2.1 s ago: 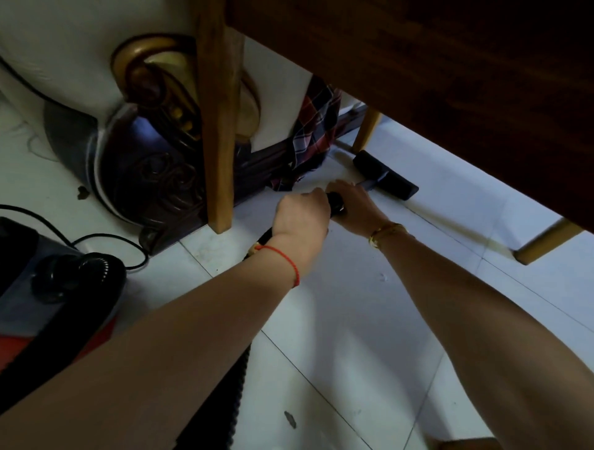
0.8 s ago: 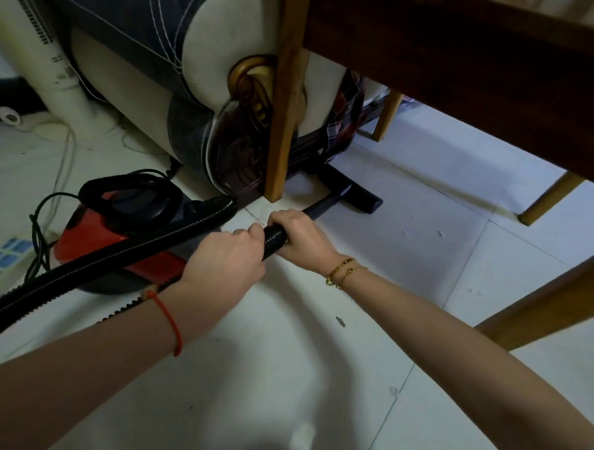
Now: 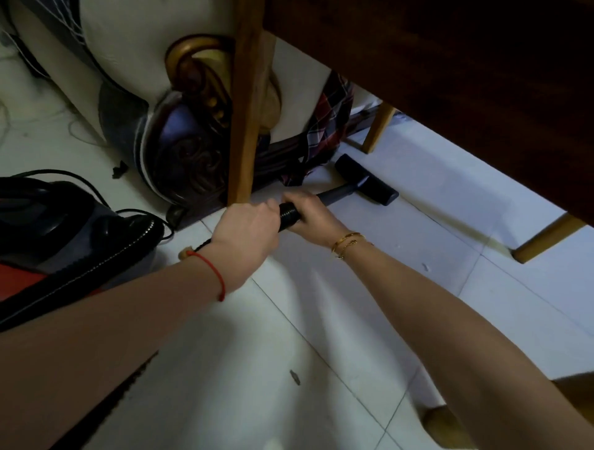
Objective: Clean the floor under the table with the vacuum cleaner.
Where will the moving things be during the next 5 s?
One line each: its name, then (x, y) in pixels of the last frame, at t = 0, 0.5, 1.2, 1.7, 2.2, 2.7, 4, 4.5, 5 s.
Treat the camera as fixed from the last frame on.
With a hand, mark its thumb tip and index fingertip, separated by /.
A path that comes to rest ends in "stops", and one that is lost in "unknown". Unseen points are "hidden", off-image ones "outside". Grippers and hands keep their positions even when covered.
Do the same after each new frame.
black vacuum hose and wand with floor nozzle: (289, 214) (322, 184) (259, 218) (198, 270) (192, 270) (308, 213) (279, 233) (163, 290) (92, 310)
left hand: (269, 218)/(267, 205) (299, 183)/(301, 169) (242, 223)/(238, 210) (176, 289)/(165, 266) (169, 289)/(157, 263) (293, 212)/(290, 197) (262, 241)/(258, 225) (106, 343)/(85, 321) (22, 378)/outside
right hand: (278, 222)/(288, 217) (310, 191)/(315, 188) (247, 226)/(256, 218) (193, 271)/(204, 264) (193, 271)/(202, 267) (290, 217)/(301, 214) (269, 235)/(281, 231) (165, 282)/(175, 278) (105, 298)/(117, 298)

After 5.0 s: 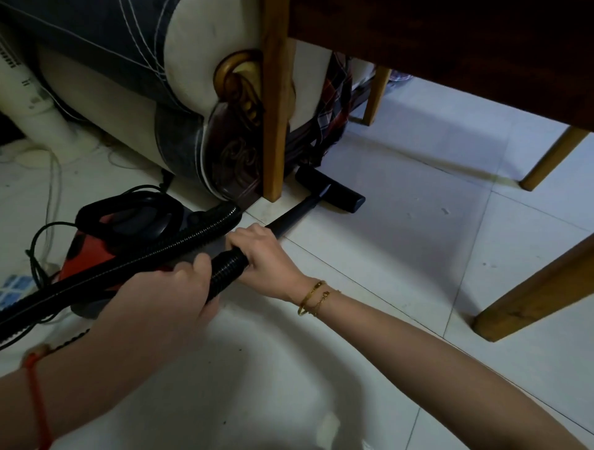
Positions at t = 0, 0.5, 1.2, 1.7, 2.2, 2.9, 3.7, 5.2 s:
black vacuum hose and wand with floor nozzle: (228, 266) (272, 219) (325, 170) (321, 166) (294, 180) (269, 225) (327, 200) (352, 194)
left hand: (203, 313)/(189, 294) (250, 256)/(241, 236) (309, 177)/(306, 165) (308, 172)/(304, 160) (284, 184)/(279, 173) (242, 267)/(238, 244) (323, 205)/(314, 190) (343, 196)/(339, 183)
right hand: (226, 262)/(238, 258) (265, 221)/(276, 215) (319, 177)/(325, 172) (315, 171)/(321, 168) (287, 187)/(290, 179) (264, 229)/(272, 221) (320, 207)/(326, 199) (345, 200)/(351, 188)

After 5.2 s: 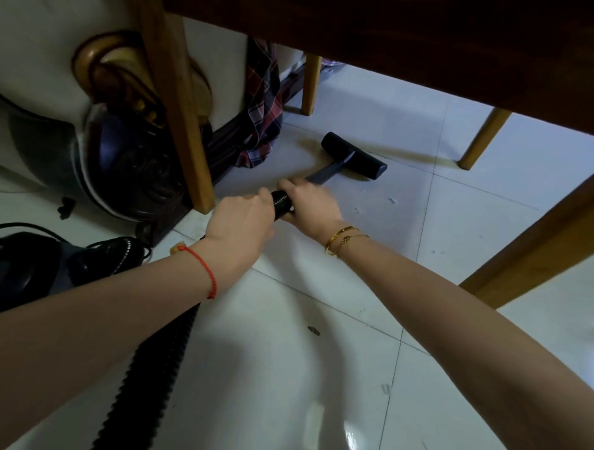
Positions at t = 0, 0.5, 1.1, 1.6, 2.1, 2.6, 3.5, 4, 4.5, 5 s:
black vacuum hose and wand with floor nozzle: (281, 202) (232, 237) (278, 205) (352, 182) (348, 187) (271, 214) (194, 278) (279, 227) (348, 199) (362, 197)
left hand: (268, 208)/(261, 193) (222, 250)/(206, 233) (263, 213)/(253, 198) (333, 187)/(331, 172) (330, 193)/(327, 176) (260, 221)/(253, 206) (154, 325)/(130, 309) (265, 236)/(255, 219) (330, 204)/(329, 186) (343, 199)/(343, 184)
right hand: (275, 209)/(281, 194) (228, 238)/(238, 221) (275, 210)/(283, 195) (347, 192)/(351, 180) (346, 195)/(348, 184) (273, 222)/(276, 203) (200, 278)/(213, 253) (278, 231)/(288, 214) (342, 206)/(348, 192) (349, 208)/(354, 195)

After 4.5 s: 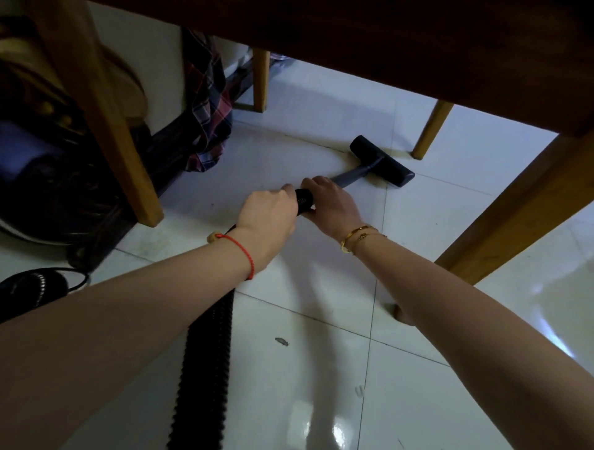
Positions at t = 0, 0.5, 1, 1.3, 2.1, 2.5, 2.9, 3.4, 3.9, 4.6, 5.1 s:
black vacuum hose and wand with floor nozzle: (303, 199) (318, 196) (254, 229) (188, 264) (171, 282) (254, 247) (311, 231) (283, 248) (175, 279) (172, 292) (266, 248)
left hand: (284, 207)/(281, 188) (299, 201)/(297, 184) (236, 236)/(228, 219) (177, 286)/(155, 258) (134, 307)/(120, 282) (219, 261)/(218, 240) (281, 235)/(282, 218) (253, 255)/(253, 234) (134, 299)/(129, 273) (134, 320)/(122, 295) (238, 263)/(234, 245)
right hand: (299, 207)/(304, 191) (306, 209)/(311, 195) (243, 243)/(250, 229) (177, 277)/(186, 261) (170, 282)/(187, 272) (242, 250)/(260, 241) (299, 234)/(312, 228) (273, 247)/(289, 243) (175, 277)/(191, 269) (171, 288)/(190, 281) (253, 250)/(268, 244)

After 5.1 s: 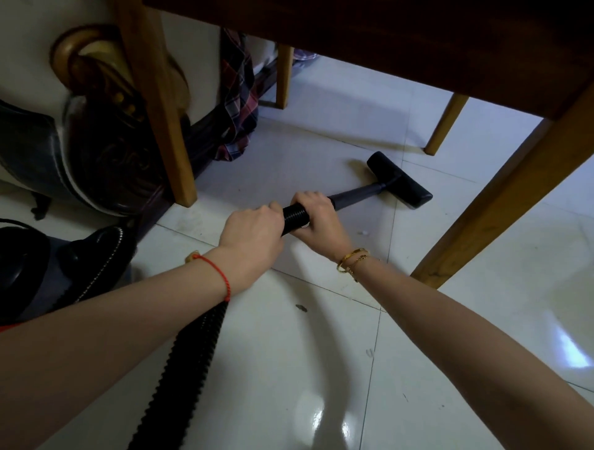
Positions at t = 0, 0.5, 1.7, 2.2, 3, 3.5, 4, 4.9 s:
black vacuum hose and wand with floor nozzle: (295, 216) (339, 190) (253, 204) (247, 212) (317, 171) (318, 171) (263, 187) (170, 265)
left hand: (273, 225)/(271, 211) (319, 197)/(319, 183) (235, 216)/(225, 197) (228, 224)/(219, 204) (300, 174)/(300, 161) (300, 177)/(300, 165) (249, 197)/(244, 183) (164, 280)/(139, 269)
right hand: (283, 220)/(296, 215) (329, 197)/(336, 191) (246, 213)/(253, 206) (239, 221)/(245, 212) (306, 178)/(308, 172) (309, 178)/(311, 172) (249, 195)/(260, 190) (163, 271)/(171, 256)

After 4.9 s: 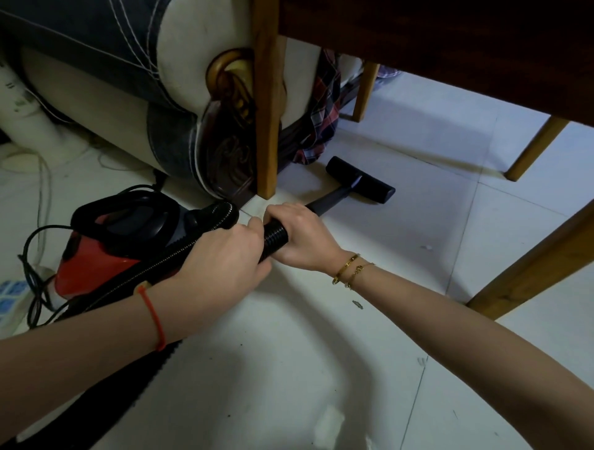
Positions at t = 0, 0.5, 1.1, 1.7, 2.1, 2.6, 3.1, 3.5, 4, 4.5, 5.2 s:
black vacuum hose and wand with floor nozzle: (275, 236) (306, 204) (337, 168) (331, 164) (310, 183) (288, 210) (261, 246) (251, 249) (302, 220) (364, 188) (406, 173)
left hand: (273, 244)/(258, 233) (299, 212)/(290, 198) (324, 173)/(323, 162) (322, 172)/(316, 160) (300, 189)/(295, 178) (280, 216)/(272, 204) (256, 257)/(239, 245) (244, 260)/(224, 246) (294, 229)/(283, 212) (352, 191)/(348, 178) (391, 175)/(389, 165)
right hand: (265, 241)/(273, 230) (293, 210)/(299, 204) (328, 179)/(330, 172) (321, 174)/(324, 166) (300, 191)/(305, 183) (275, 218)/(284, 209) (252, 251)/(262, 239) (244, 251)/(255, 241) (294, 225)/(303, 218) (354, 194)/(361, 190) (393, 182)/(395, 173)

